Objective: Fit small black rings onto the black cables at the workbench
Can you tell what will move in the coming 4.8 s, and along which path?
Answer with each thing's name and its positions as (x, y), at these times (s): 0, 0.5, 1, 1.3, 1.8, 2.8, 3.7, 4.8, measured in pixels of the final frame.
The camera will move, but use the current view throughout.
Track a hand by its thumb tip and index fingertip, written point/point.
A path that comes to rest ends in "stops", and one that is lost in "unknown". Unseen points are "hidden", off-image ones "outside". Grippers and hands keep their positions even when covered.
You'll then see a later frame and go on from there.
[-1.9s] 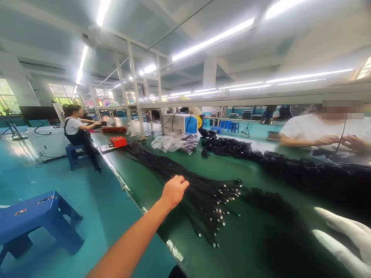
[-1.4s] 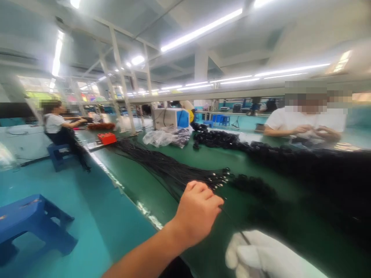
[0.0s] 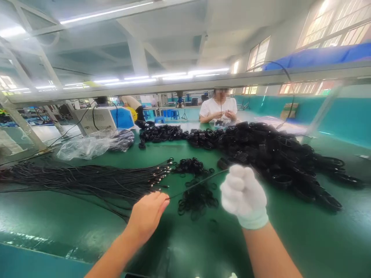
black cable with metal plugs: (174, 196) (177, 224) (168, 192) (177, 250) (184, 216) (182, 219) (176, 224) (167, 241)
left hand: (169, 210)/(171, 214) (169, 213)/(170, 219) (162, 201)/(163, 210) (171, 254)/(167, 264) (162, 204)/(167, 208) (160, 213)/(163, 220) (155, 215)/(158, 226) (165, 228)/(162, 225)
right hand: (238, 165)/(229, 180) (191, 194)/(180, 204) (196, 186)/(186, 189) (185, 189)/(180, 195) (183, 201)/(169, 201) (179, 200)/(171, 199) (173, 205)/(164, 200) (157, 240)/(151, 236)

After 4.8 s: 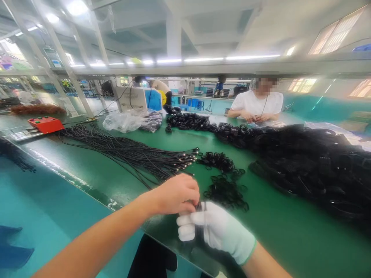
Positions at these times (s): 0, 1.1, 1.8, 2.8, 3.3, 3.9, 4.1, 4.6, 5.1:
black cable with metal plugs: (199, 224) (196, 215) (191, 239) (194, 220) (202, 208) (199, 206) (204, 207) (222, 193) (223, 187)
left hand: (195, 211)/(193, 207) (187, 210)/(191, 208) (185, 226)/(194, 220) (190, 205)/(207, 208) (195, 192)/(199, 193) (196, 198)/(195, 196) (196, 196)/(194, 194) (212, 167)/(211, 164) (208, 190)/(205, 198)
right hand: (192, 220)/(184, 214) (189, 227)/(176, 236) (179, 270)/outside (194, 230)/(183, 212) (199, 206)/(189, 201) (187, 213)/(188, 217) (196, 207)/(192, 207) (216, 187)/(210, 185) (211, 186)/(212, 183)

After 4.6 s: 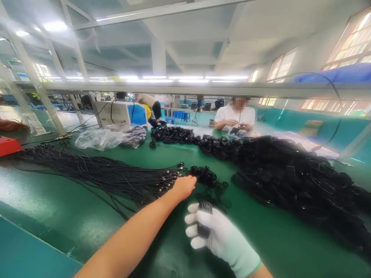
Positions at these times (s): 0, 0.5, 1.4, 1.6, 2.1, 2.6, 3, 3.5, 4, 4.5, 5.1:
black cable with metal plugs: (205, 218) (205, 210) (207, 212) (197, 220) (196, 222) (203, 228) (199, 226) (195, 231) (186, 222) (186, 225) (182, 229)
small black ring: hidden hidden (183, 245) (186, 230) (187, 222) (196, 229) (197, 228) hidden hidden hidden hidden
left hand: (197, 184)/(195, 181) (191, 215)/(188, 225) (182, 247)/(183, 241) (183, 242)/(191, 210) (182, 230)/(189, 235) (185, 211)/(189, 203) (190, 214)/(201, 204) (184, 219)/(200, 210) (183, 226)/(183, 228) (185, 230)/(184, 236) (173, 219)/(186, 218)
right hand: (198, 212)/(193, 208) (193, 211)/(195, 205) (195, 219)/(195, 204) (187, 237)/(189, 202) (188, 237)/(186, 215) (200, 244)/(186, 208) (203, 204)/(187, 220) (199, 203)/(186, 221) (185, 246)/(180, 213) (182, 244)/(177, 218) (180, 249)/(172, 221)

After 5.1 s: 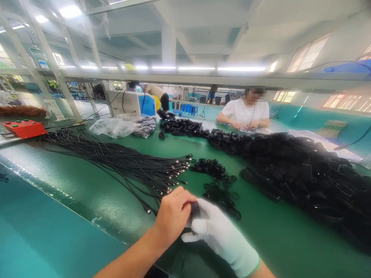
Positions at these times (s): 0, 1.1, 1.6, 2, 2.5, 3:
black cable with metal plugs: hidden (130, 190) (108, 174) (128, 179) (168, 190) (165, 189)
left hand: (185, 201)/(197, 202) (144, 205)/(149, 206) (123, 183)/(122, 191) unknown

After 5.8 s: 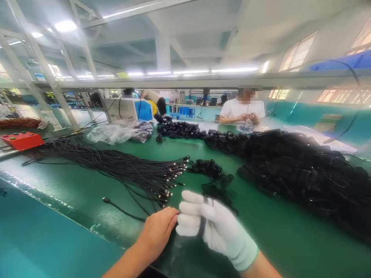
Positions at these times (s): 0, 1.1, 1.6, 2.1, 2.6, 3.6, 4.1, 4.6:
black cable with metal plugs: (200, 222) (201, 217) (187, 242) (189, 251) (188, 238) (182, 245) (179, 252) (182, 244)
right hand: (204, 208)/(191, 202) (202, 197)/(193, 188) (183, 234)/(173, 231) (184, 236)/(171, 242) (185, 233)/(173, 239) outside (170, 260)/(167, 277) (172, 241)/(177, 240)

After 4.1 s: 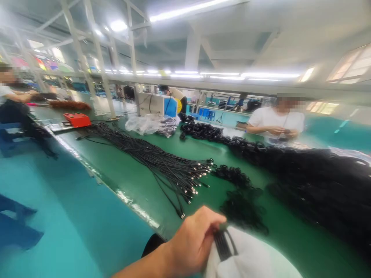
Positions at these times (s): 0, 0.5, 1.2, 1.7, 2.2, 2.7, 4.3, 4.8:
black cable with metal plugs: (223, 245) (226, 239) (225, 232) (227, 219) (221, 218) (223, 222) (239, 202) hidden
left hand: (213, 233)/(227, 227) (215, 230)/(232, 231) (216, 212)/(231, 218) (218, 205)/(225, 203) (216, 208)/(215, 208) (216, 211)/(216, 212) (227, 207)/(226, 208) (215, 237)/(217, 231)
right hand: (221, 249)/(216, 263) (218, 233)/(219, 234) unknown

